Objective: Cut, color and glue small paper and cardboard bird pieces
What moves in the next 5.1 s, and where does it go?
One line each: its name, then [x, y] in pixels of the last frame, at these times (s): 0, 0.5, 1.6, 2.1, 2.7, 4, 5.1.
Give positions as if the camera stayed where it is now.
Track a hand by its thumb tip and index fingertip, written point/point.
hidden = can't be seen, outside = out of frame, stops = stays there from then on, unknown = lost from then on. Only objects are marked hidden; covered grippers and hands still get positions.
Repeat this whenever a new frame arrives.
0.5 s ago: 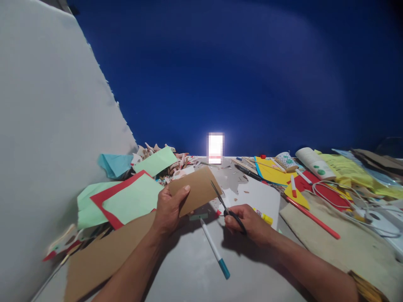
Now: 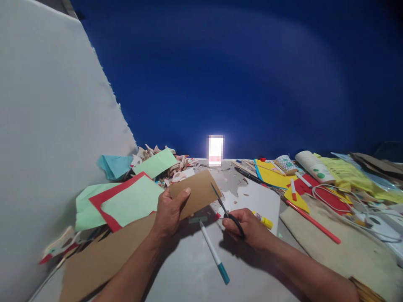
brown cardboard rectangle: [195, 194] [198, 196] [203, 201] [203, 201] [205, 204] [178, 196] [176, 198]
black-handled scissors: [226, 213] [226, 213] [229, 213] [228, 213] [231, 215] [248, 192] [249, 186]
small brown cardboard strip: hidden hidden hidden hidden hidden [227, 218] [218, 200]
left hand: [192, 189]/[186, 186] [194, 191]/[189, 188] [202, 197]/[196, 193] [202, 197]/[196, 193] [204, 199]/[199, 195] [176, 191]/[167, 180] [217, 207]/[212, 207]
right hand: [220, 225]/[235, 237] [221, 227]/[234, 237] [219, 224]/[234, 237] [218, 226]/[234, 237] [220, 219]/[235, 236] [239, 199]/[248, 214] [244, 195]/[249, 194]

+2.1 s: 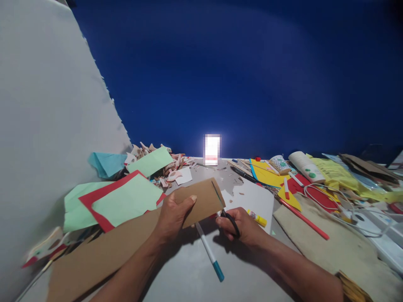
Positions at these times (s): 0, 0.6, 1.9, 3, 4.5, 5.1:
brown cardboard rectangle: [199, 200] [201, 203] [174, 195] [171, 197] stops
black-handled scissors: [224, 212] [227, 214] [244, 191] [245, 185] [229, 211] [227, 213]
small brown cardboard strip: hidden hidden [223, 216] [214, 199] [217, 191] [215, 193]
left hand: [198, 196]/[192, 192] [200, 199]/[196, 195] [172, 190]/[162, 179] [213, 206]/[208, 206] [213, 203]/[207, 203] [208, 194]/[206, 200]
right hand: [214, 225]/[229, 235] [216, 218]/[230, 234] [235, 199]/[243, 213] [239, 194]/[245, 193] [225, 223]/[237, 231] [224, 224]/[237, 233]

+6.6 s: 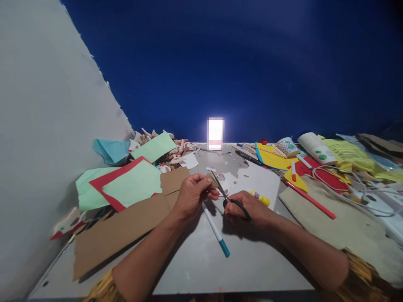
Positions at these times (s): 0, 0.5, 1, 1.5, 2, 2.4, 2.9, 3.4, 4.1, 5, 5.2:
black-handled scissors: [227, 199] [227, 200] [226, 199] [227, 198] [228, 198] [228, 199] [228, 198] [238, 182] [241, 183] [225, 198] [226, 198]
small brown cardboard strip: [212, 182] [212, 183] [212, 184] [214, 186] [215, 186] [218, 189] [219, 188] [221, 188] [231, 200] [215, 184] [216, 184]
left hand: [215, 180]/[208, 185] [214, 180]/[209, 185] [214, 184]/[208, 188] [217, 185]/[210, 191] [217, 186]/[213, 190] [219, 188]/[214, 192] [220, 187]/[214, 191] [223, 187]/[218, 191] [232, 203]/[227, 201] [220, 188]/[213, 186] [220, 187]/[214, 187]
right hand: [222, 210]/[232, 219] [220, 210]/[236, 224] [219, 210]/[235, 223] [218, 207]/[239, 219] [222, 208]/[239, 222] [221, 209]/[239, 220] [219, 207]/[239, 221] [226, 192]/[231, 197] [232, 191]/[236, 199] [217, 207]/[233, 215] [218, 207]/[234, 215]

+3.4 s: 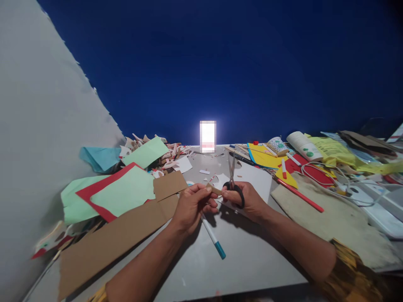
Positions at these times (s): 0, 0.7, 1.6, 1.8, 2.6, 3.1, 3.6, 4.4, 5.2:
black-handled scissors: [231, 183] [234, 184] [219, 199] [219, 200] [221, 201] [220, 201] [220, 203] [222, 173] [220, 182]
small brown cardboard strip: [215, 190] [225, 201] [208, 187] [209, 187] [207, 188] [207, 187] [207, 188] [207, 161] [209, 166]
left hand: [216, 189]/[211, 194] [226, 205]/[221, 203] [213, 190]/[207, 189] [213, 190]/[208, 190] [210, 192]/[205, 191] [212, 189]/[204, 191] [211, 192]/[204, 192] [210, 161]/[205, 164] [211, 165]/[206, 168]
right hand: [219, 194]/[224, 199] [225, 193]/[230, 200] [211, 209]/[227, 217] [212, 209]/[228, 217] [215, 214]/[230, 221] [215, 214]/[226, 222] [214, 214]/[229, 222] [214, 181]/[221, 191] [212, 188]/[224, 199]

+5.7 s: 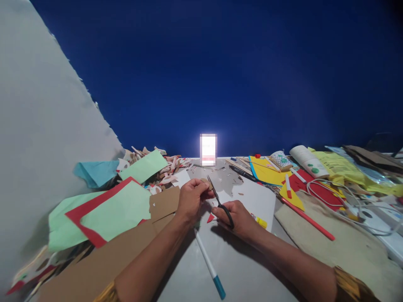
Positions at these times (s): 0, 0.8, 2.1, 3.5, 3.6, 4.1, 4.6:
black-handled scissors: [220, 205] [220, 207] [236, 190] [222, 204] stops
small brown cardboard strip: [208, 186] [209, 188] [221, 197] [214, 194] [215, 194] [215, 193] [211, 190]
left hand: [211, 185]/[205, 188] [211, 189]/[205, 191] [219, 197]/[213, 198] [217, 196]/[211, 194] [217, 196]/[211, 195] [215, 194]/[212, 194] [212, 191]/[208, 191]
right hand: [211, 212]/[225, 225] [209, 214]/[223, 229] [225, 199]/[228, 206] [213, 212]/[224, 226] [212, 213]/[225, 226] [213, 210]/[225, 226] [214, 213]/[225, 225]

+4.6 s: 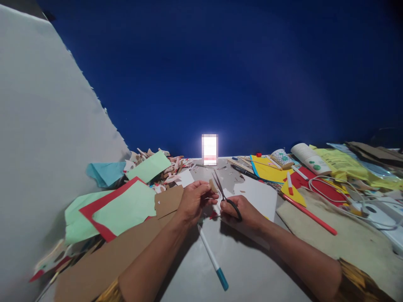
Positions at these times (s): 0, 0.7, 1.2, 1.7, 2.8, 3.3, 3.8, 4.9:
right hand: [216, 208]/[226, 220] [216, 213]/[229, 224] [215, 212]/[226, 225] [218, 210]/[234, 221] [218, 210]/[235, 218] [216, 208]/[232, 220] [219, 206]/[230, 216] [219, 213]/[234, 223]

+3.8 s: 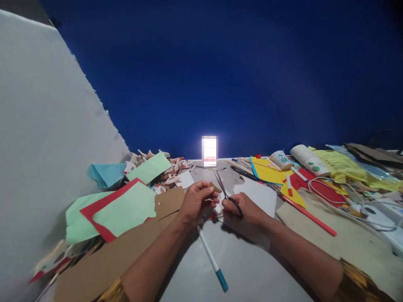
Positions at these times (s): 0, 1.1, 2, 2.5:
black-handled scissors: [226, 196] [224, 205] stops
right hand: [219, 207]/[230, 217] [219, 213]/[234, 224] stops

